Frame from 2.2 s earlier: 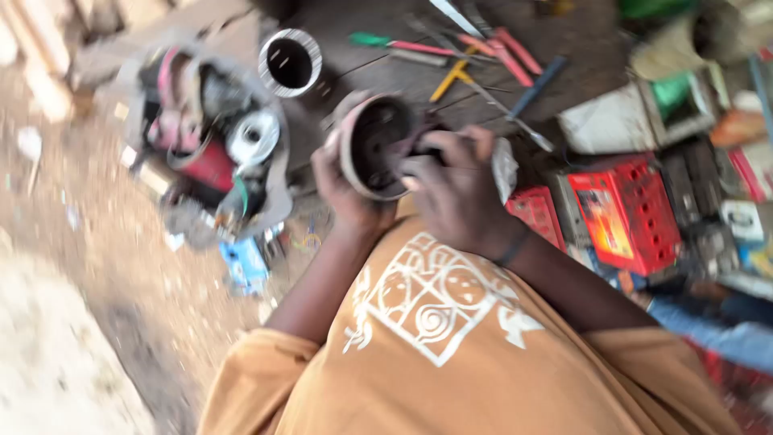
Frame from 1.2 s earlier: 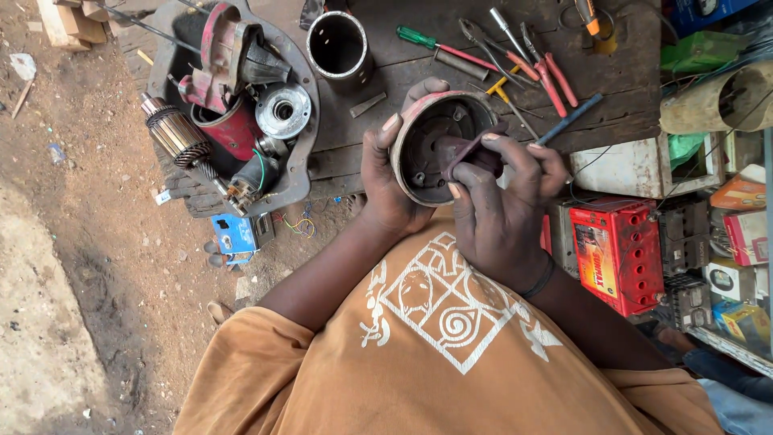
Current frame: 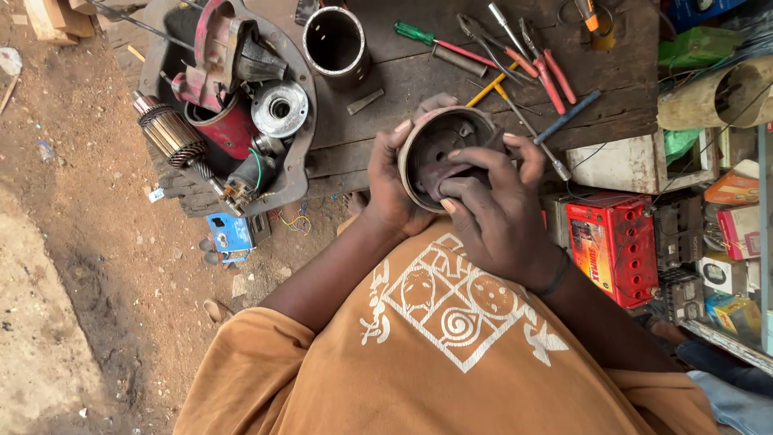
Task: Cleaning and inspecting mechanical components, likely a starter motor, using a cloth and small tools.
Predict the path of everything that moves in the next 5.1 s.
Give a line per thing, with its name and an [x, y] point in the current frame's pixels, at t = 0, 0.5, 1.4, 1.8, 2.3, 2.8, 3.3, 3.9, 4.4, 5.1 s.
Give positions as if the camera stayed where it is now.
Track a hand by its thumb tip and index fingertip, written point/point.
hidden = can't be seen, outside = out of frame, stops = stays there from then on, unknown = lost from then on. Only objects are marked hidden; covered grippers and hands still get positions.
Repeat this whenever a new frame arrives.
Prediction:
round metal motor end cap with red rim: [452, 158] [444, 149] [436, 144] [433, 142] [425, 142] [426, 149] [414, 155] [405, 155] [400, 172] [424, 146]
dirty maroon cloth: [442, 174] [459, 141] [467, 141] [489, 138] [519, 134] [526, 139] [496, 133] [506, 154] [509, 139] [531, 138]
left hand: [396, 119]/[447, 101] [397, 121]/[438, 95] [393, 128]/[424, 97] [404, 144]/[415, 98] [356, 121]/[423, 77] [353, 121]/[415, 84] [347, 124]/[406, 93] [346, 120]/[399, 96] [345, 139]/[392, 119] [369, 111]/[420, 88]
right hand: [448, 205]/[444, 192] [456, 166]/[457, 153] [452, 172]/[458, 160] [432, 185]/[437, 180] [567, 135]/[550, 132] [593, 128]/[573, 115] [547, 114]/[517, 101] [560, 136]/[536, 133] [590, 129]/[588, 113] [598, 154]/[596, 106]

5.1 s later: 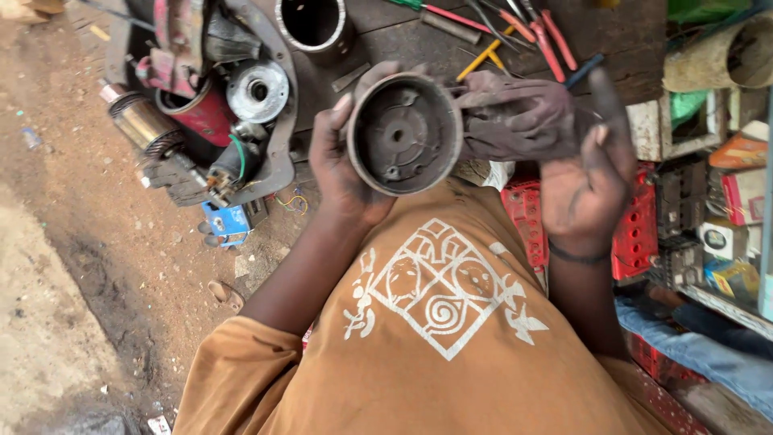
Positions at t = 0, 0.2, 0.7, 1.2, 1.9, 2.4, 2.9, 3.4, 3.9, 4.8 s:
round metal motor end cap with red rim: [403, 133] [435, 130] [432, 138] [423, 149] [412, 144] [427, 150] [437, 154] [442, 158] [443, 160] [437, 155]
dirty maroon cloth: [519, 117] [544, 136] [457, 143] [448, 150] [492, 154] [477, 155] [479, 141] [484, 140] [492, 147] [472, 148]
left hand: [340, 97]/[396, 68] [365, 96]/[430, 68] [380, 121]/[426, 89] [372, 133]/[410, 96] [350, 119]/[402, 86] [364, 125]/[418, 94] [387, 140]/[431, 104] [390, 138]/[436, 105] [391, 134]/[439, 106] [386, 127]/[436, 96]
right hand: [591, 134]/[590, 80] [578, 169]/[591, 169] [451, 186]/[431, 179] [457, 184]/[432, 174] [514, 162]/[517, 151] [460, 175]/[472, 164] [441, 161]/[447, 146] [449, 166]/[449, 146] [457, 170]/[464, 151] [444, 174]/[436, 142]

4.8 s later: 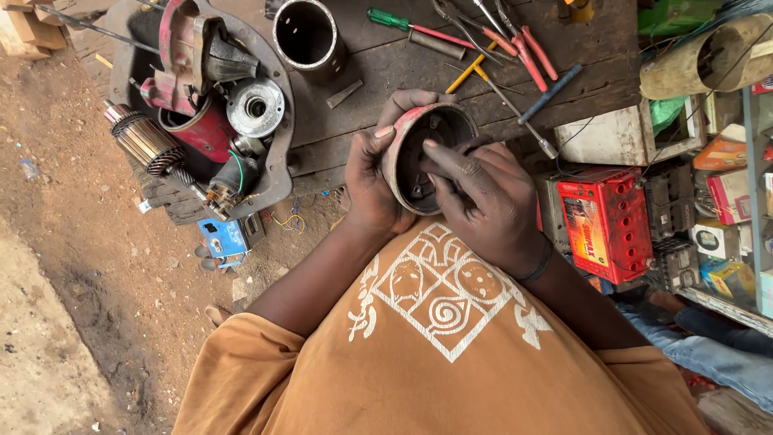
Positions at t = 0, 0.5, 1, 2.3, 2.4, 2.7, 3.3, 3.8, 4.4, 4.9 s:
round metal motor end cap with red rim: [431, 157] [432, 160] [421, 164] [470, 141] [473, 144] [481, 151] [486, 159] [468, 149] [519, 162] [493, 150]
dirty maroon cloth: [465, 149] [463, 155] [446, 167] [516, 138] [507, 139] [523, 142] [498, 137] [504, 137] [496, 132] [502, 139]
left hand: [381, 131]/[428, 101] [385, 128]/[431, 101] [382, 121]/[432, 104] [442, 128]/[454, 91] [454, 131]/[455, 88] [472, 155]/[456, 107] [483, 152]/[480, 110] [483, 143]/[476, 102] [523, 188]/[519, 122] [503, 172]/[507, 107]
right hand: [438, 175]/[430, 143] [437, 172]/[421, 138] [442, 194]/[429, 155] [443, 177]/[456, 132] [438, 179]/[444, 143] [447, 185]/[455, 156] [433, 166]/[445, 138] [434, 162]/[446, 136] [422, 149]/[425, 124] [442, 147]/[434, 127]

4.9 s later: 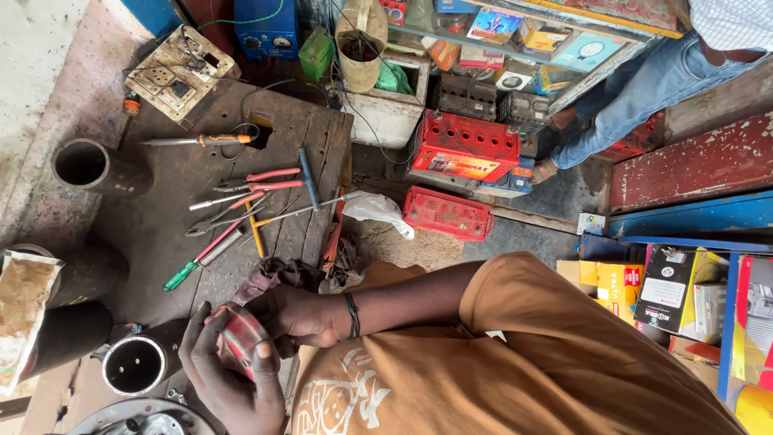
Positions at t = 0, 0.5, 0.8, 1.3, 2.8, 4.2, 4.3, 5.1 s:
round metal motor end cap with red rim: [244, 341] [245, 353] [248, 355] [217, 365] [211, 345] [217, 354] [215, 352] [223, 353]
dirty maroon cloth: [280, 278] [283, 281] [282, 283] [275, 299] [264, 291] [276, 287] stops
left hand: [266, 338]/[217, 315] [202, 350]/[219, 321] [206, 352]/[220, 321] [168, 383]/[191, 332] [164, 367]/[187, 323] [218, 356]/[186, 343] [196, 365]/[181, 342] [172, 380]/[190, 331]
right hand: [252, 343]/[237, 338] [254, 358]/[249, 348] [256, 354]/[249, 344] [261, 381]/[252, 378] [250, 355]/[230, 347] [258, 370]/[234, 370] [265, 365]/[233, 372] [257, 349]/[239, 354]

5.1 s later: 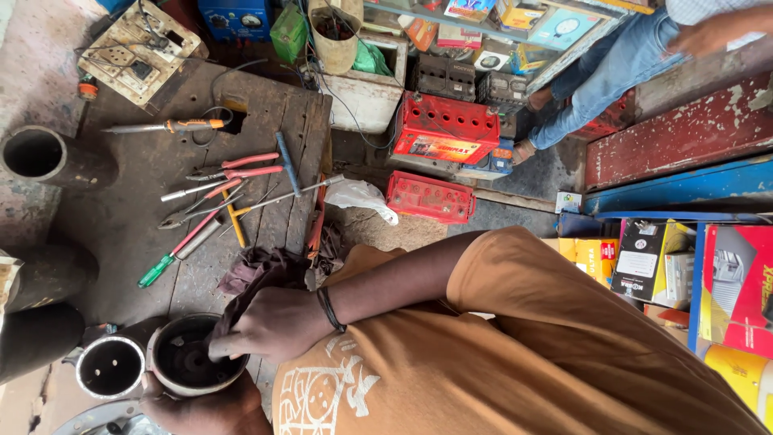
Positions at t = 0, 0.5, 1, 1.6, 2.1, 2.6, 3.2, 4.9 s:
round metal motor end cap with red rim: [197, 354] outside outside outside outside outside stops
dirty maroon cloth: [257, 278] [206, 295] [147, 350] [146, 377] [146, 377] [146, 377] [146, 377] [135, 328]
left hand: [143, 385]/[162, 332] [126, 410]/[130, 380] outside/[110, 406] [172, 394]/[183, 367] [183, 355]/[193, 337] [188, 378]/[205, 349] [208, 377]/[217, 354] [154, 359]/[133, 375]
right hand: [235, 348]/[216, 354] [233, 253]/[229, 250] [187, 308]/[175, 294] [200, 277]/[200, 271] [210, 289]/[214, 289] [210, 279]/[216, 280] [187, 297]/[194, 299] [206, 119]/[210, 108]

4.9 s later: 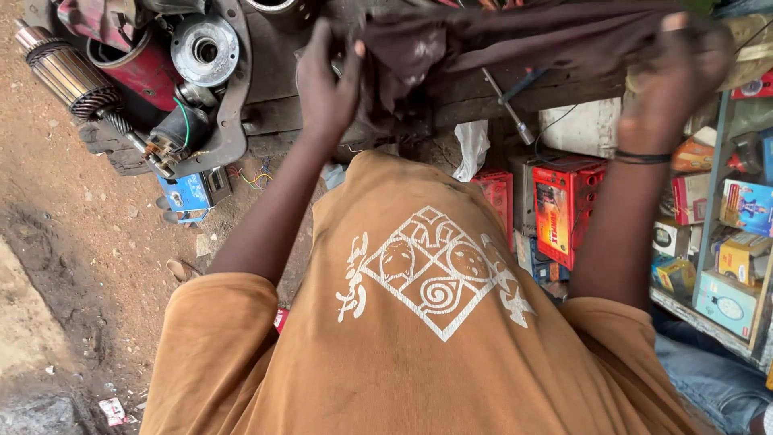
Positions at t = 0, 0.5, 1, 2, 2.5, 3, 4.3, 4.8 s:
dirty maroon cloth: [483, 51] [479, 35] [507, 74] [505, 74] [466, 99] [406, 214] [467, 166] [492, 210]
red and grey starter drive housing with long bolts: [121, 14] [121, 14] [121, 14] [121, 14] [121, 14] [138, 34] [308, 104] [397, 163]
left hand: [362, 49]/[335, 30] outside [489, 151]/[491, 124] [467, 83]/[462, 50] [508, 210]/[523, 194] [192, 16]/[182, 11] [335, 85]/[300, 20] [381, 149]/[387, 140]

